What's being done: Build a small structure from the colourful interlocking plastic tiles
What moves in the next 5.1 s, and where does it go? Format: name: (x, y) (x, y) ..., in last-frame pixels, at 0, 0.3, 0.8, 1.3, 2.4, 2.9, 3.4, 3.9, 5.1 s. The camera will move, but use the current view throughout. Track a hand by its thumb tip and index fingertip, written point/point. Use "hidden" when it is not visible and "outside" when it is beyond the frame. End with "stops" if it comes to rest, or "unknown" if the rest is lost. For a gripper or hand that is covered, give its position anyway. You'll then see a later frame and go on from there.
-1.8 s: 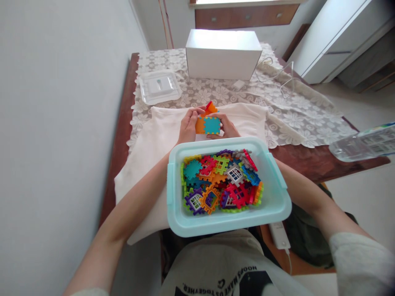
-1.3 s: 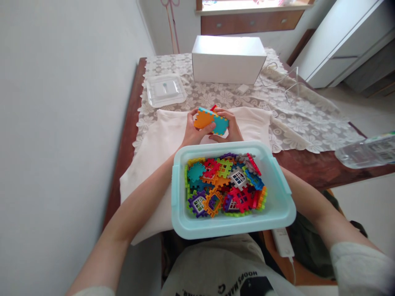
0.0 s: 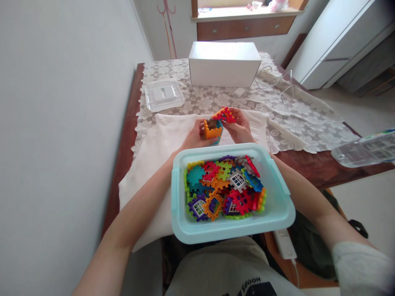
orange and red tile roof: (224, 116) (216, 120) (213, 121) (215, 122) (217, 124) (218, 124) (217, 124) (217, 124) (211, 114)
left hand: (218, 141)/(209, 124) (218, 142)/(213, 122) (215, 142)/(211, 113) (212, 139)/(206, 113) (217, 136)/(209, 117) (216, 137)/(208, 121) (218, 137)/(208, 122) (217, 140)/(208, 122) (214, 133)/(203, 119)
right hand: (225, 122)/(227, 111) (224, 123)/(227, 116) (221, 130)/(223, 115) (218, 136)/(218, 116) (216, 133)/(220, 117) (216, 133)/(220, 117) (216, 134)/(221, 118) (215, 136)/(223, 115) (212, 138)/(214, 125)

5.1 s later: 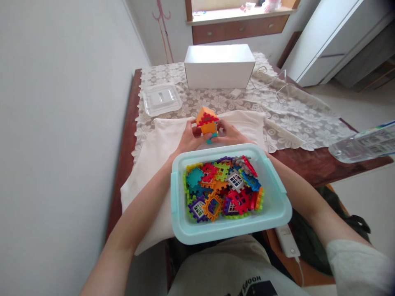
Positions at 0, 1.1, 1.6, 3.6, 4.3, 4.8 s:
orange, teal, yellow and grey tile box: (210, 131) (210, 120) (213, 117) (276, 100) (278, 101) (280, 97)
orange and red tile roof: (207, 117) (194, 116) (195, 118) (286, 85) (288, 86) (290, 82)
left hand: (212, 135)/(201, 121) (198, 124)/(193, 116) (193, 120)/(187, 121) (207, 132)/(206, 132) (210, 136)/(209, 137) (209, 139)/(210, 141)
right hand: (210, 139)/(211, 126) (216, 131)/(218, 114) (220, 126)/(223, 110) (272, 109)/(285, 102) (275, 111)/(282, 106) (248, 156)/(231, 145)

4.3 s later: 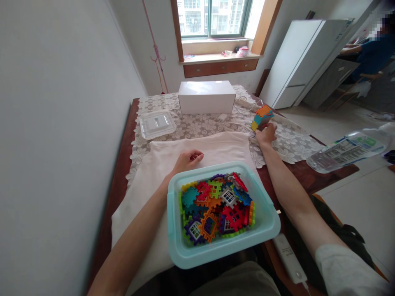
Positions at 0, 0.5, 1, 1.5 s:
left hand: (203, 157)/(203, 157) (203, 159)/(204, 161) (199, 178)/(201, 173) (196, 182)/(201, 171)
right hand: (258, 131)/(263, 127) (235, 173)/(221, 165) (218, 218)/(203, 208) (239, 197)/(229, 187)

